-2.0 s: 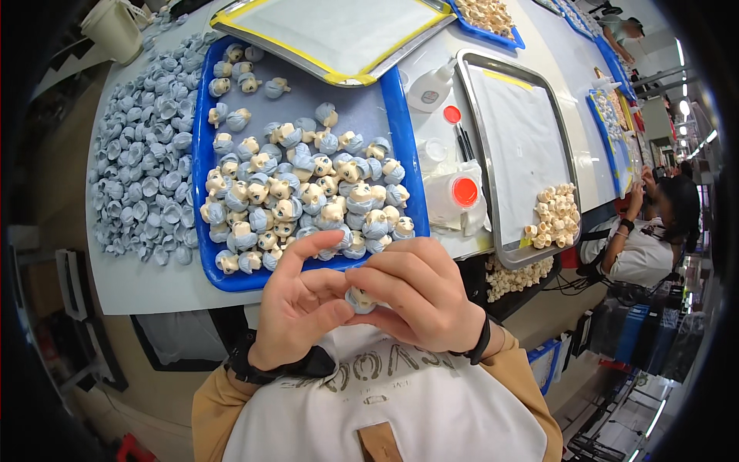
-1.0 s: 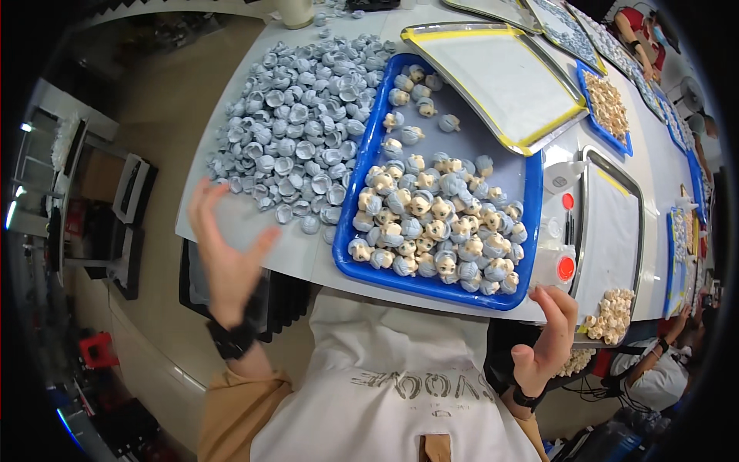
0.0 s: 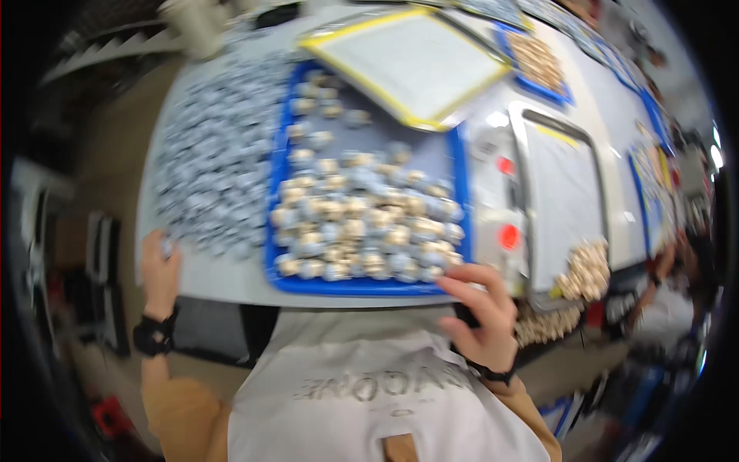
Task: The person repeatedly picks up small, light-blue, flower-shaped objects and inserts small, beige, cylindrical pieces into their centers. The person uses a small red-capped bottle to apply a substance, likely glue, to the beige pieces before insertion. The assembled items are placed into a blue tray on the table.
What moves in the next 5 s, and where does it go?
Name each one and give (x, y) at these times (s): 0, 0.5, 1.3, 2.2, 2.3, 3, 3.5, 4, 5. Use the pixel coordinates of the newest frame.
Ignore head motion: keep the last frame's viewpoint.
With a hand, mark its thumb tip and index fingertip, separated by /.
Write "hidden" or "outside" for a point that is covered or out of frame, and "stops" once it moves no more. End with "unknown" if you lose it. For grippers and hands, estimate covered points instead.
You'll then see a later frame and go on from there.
handful of light-blue shells: (166, 247) (251, 301) (377, 334) (369, 343) (358, 330) (357, 313) (359, 312) (357, 316) (365, 320)
beige doll head piece: hidden hidden hidden (422, 338) (419, 335) (525, 246) (519, 243) (520, 243) (455, 319)
light-blue hair shell: hidden hidden hidden (402, 341) (389, 333) (384, 313) (387, 316) (389, 319) (405, 325)
left hand: (170, 246)/(161, 231) (224, 288)/(249, 289) (396, 347)/(408, 340) (405, 359)/(406, 322) (398, 362)/(393, 316) (377, 331)/(384, 296) (384, 334)/(390, 290) (386, 339)/(387, 300) (401, 349)/(397, 307)
right hand: (436, 320)/(444, 281) (563, 287)/(568, 278) (408, 362)/(408, 328) (410, 355)/(409, 319) (413, 350)/(417, 314) (529, 257)/(533, 231) (522, 250)/(525, 227) (522, 252)/(527, 235) (455, 339)/(466, 302)

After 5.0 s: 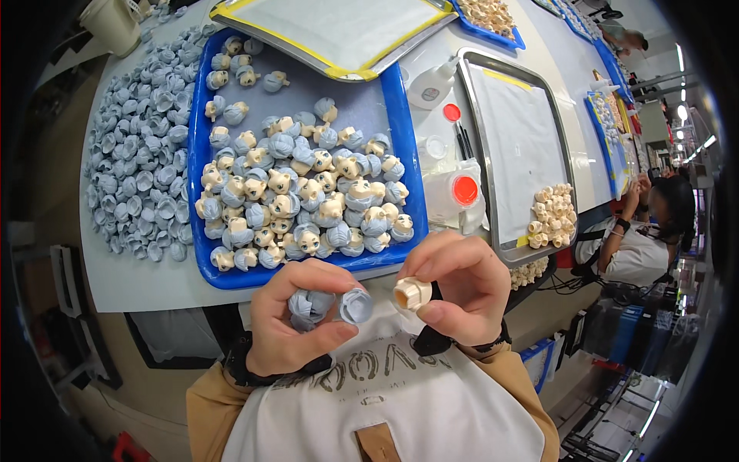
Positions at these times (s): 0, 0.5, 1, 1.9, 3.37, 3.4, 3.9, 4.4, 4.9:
handful of light-blue shells: (309, 307) (307, 304) (305, 301) (316, 302) (249, 250) (250, 250) (300, 291) (309, 300) (317, 305)
beige doll head piece: (411, 293) (484, 192) (476, 195) (366, 306) (304, 217) stops
beige doll head piece: hidden hidden hidden hidden (543, 248) (543, 248) (514, 263) (486, 196) (473, 191)
light-blue hair shell: hidden hidden hidden hidden hidden hidden (315, 285) (325, 307) (344, 302)
left hand: (357, 333)/(342, 287) (351, 328)/(339, 281) (348, 325)/(336, 280) (363, 325)/(350, 287) (268, 239)/(256, 183) (267, 235)/(248, 178) (303, 293)/(325, 264) (311, 309)/(338, 298) (340, 317)/(358, 286)
right hand: (416, 315)/(421, 273) (488, 205)/(489, 180) (479, 206)/(483, 189) (375, 339)/(365, 289) (535, 246)/(549, 231) (535, 250)/(545, 236) (518, 271)/(520, 245) (486, 207)/(495, 183) (474, 200)/(478, 180)

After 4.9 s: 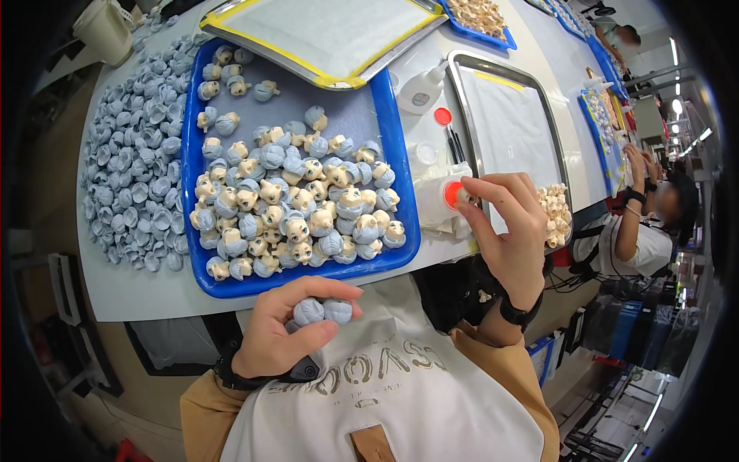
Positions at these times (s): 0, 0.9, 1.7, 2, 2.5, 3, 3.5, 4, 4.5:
handful of light-blue shells: (312, 313) (306, 310) (312, 315) (316, 307) (291, 296) (264, 282) (331, 331) (331, 324) (332, 316)
beige doll head piece: (465, 196) (388, 319) (357, 311) (365, 303) (327, 307) hidden hidden hidden hidden
light-blue hair shell: (337, 311) (343, 298) (345, 309) (358, 302) (314, 312) (275, 223) (245, 122) stops
beige doll head piece: hidden hidden hidden hidden hidden (531, 232) (370, 331) (361, 338) (473, 203)
left hand: (334, 325)/(351, 294) (330, 310)/(337, 280) (346, 326)/(330, 302) (348, 306)/(345, 288) (309, 309)/(340, 301) (243, 230)/(302, 231) (354, 335)/(370, 320) (341, 328)/(362, 348) (337, 321)/(365, 310)
right hand: (466, 205)/(471, 185) (389, 331)/(399, 300) (350, 327)/(356, 286) (356, 318)/(369, 280) (320, 331)/(330, 282) (529, 239)/(532, 224) (367, 352)/(352, 304) (363, 340)/(356, 319) (473, 210)/(486, 193)

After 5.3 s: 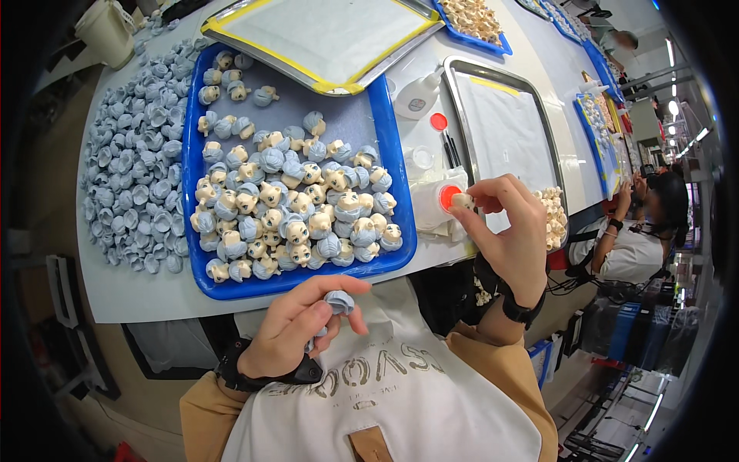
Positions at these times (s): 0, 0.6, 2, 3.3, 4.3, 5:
handful of light-blue shells: (323, 321) (312, 323) hidden (273, 327) (298, 364) (319, 334)
beige doll head piece: (462, 203) (392, 320) (323, 304) hidden hidden hidden
light-blue hair shell: (338, 303) (346, 314) (322, 314) hidden hidden hidden
beige doll head piece: hidden hidden hidden hidden (526, 213) (382, 315)
left hand: (326, 304)/(362, 284) (359, 344)/(342, 291) (305, 326)/(342, 314) (293, 333)/(292, 333) (301, 393)/(318, 358) (374, 340)/(365, 307)
right hand: (460, 208)/(477, 196) (391, 337)/(395, 301) (324, 321)/(329, 278) (337, 222)/(335, 211) (526, 218)/(534, 208) (394, 325)/(390, 308)

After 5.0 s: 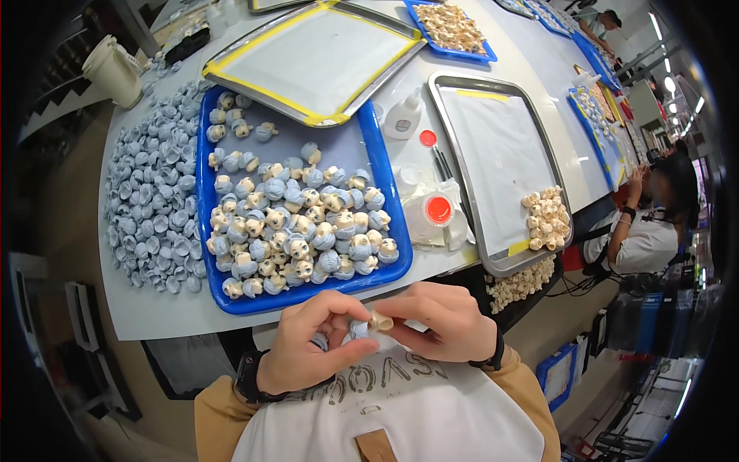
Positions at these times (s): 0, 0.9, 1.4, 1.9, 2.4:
handful of light-blue shells: (322, 340) (283, 338) (263, 336) (277, 337) (293, 338)
beige doll head piece: (380, 321) (448, 210) (454, 216) (470, 208) (413, 321)
light-blue hair shell: (359, 330) (282, 328) (297, 319) (288, 311) (341, 323)
left hand: (373, 344)/(363, 314) (277, 330)/(307, 311) (310, 336)/(296, 300) (296, 325)/(284, 300) (345, 347)/(341, 296)
right hand: (394, 331)/(385, 313) (457, 217)/(453, 202) (458, 226)/(465, 211) (465, 223)/(481, 194) (404, 337)/(420, 303)

